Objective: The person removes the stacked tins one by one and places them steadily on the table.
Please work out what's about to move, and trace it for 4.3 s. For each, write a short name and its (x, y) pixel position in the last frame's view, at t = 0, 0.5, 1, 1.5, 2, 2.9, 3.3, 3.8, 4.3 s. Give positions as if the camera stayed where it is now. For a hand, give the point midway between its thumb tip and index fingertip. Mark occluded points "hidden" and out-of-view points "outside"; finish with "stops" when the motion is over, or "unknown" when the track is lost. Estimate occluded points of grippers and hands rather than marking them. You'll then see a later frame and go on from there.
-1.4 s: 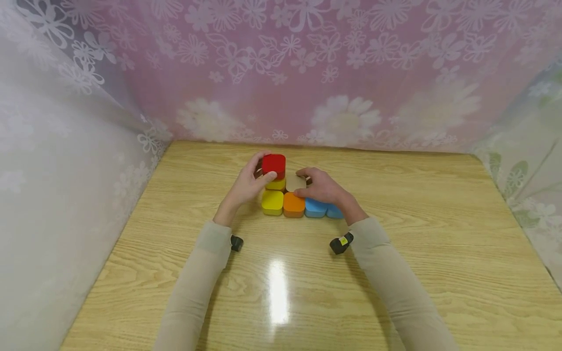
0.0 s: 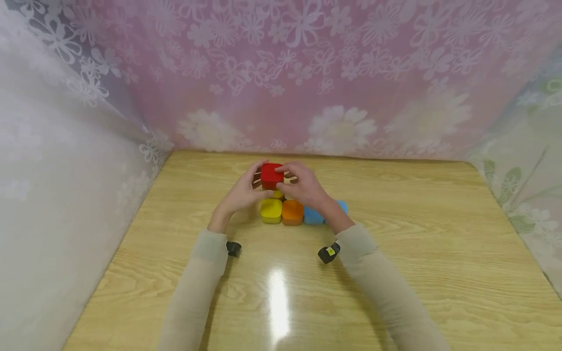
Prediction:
red square tin: (272, 175) (273, 176) (278, 175) (282, 174) (290, 176) (311, 181) (317, 186) (316, 188) (314, 189)
right hand: (282, 178) (282, 179) (285, 179) (289, 177) (296, 178) (317, 182) (323, 186) (323, 189) (322, 190)

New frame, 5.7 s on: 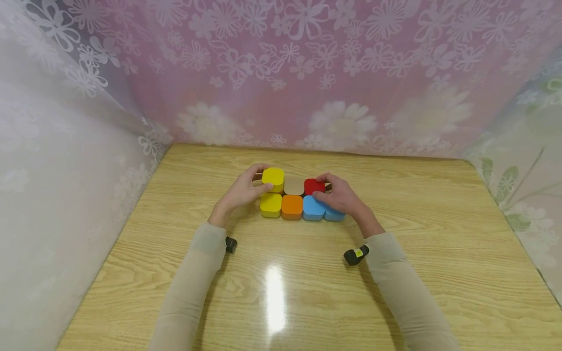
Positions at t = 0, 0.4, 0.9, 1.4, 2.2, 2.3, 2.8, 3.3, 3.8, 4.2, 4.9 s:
yellow square tin: (273, 179) (273, 179) (273, 179) (273, 179) (273, 179) (273, 179) (273, 179) (285, 177) (305, 176) (319, 175) (337, 178)
left hand: (277, 176) (277, 176) (277, 176) (277, 176) (277, 175) (277, 176) (278, 175) (279, 183) (279, 189) stops
right hand: (320, 188) (321, 187) (321, 187) (319, 182) (283, 181) (281, 182) (279, 182) (291, 180) (311, 179) (325, 177) (344, 179)

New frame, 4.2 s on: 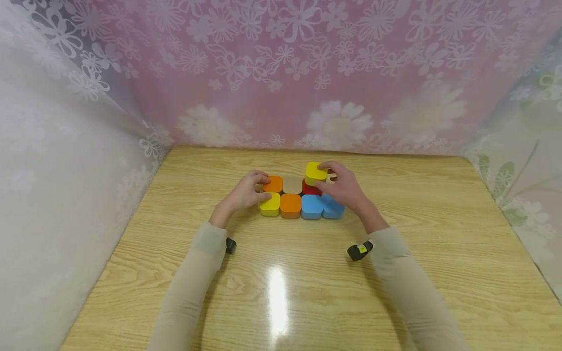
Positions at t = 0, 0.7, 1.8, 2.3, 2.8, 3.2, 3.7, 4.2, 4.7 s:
yellow square tin: (316, 174) (334, 176) (333, 182) stops
right hand: (322, 176) (340, 178) (340, 185) stops

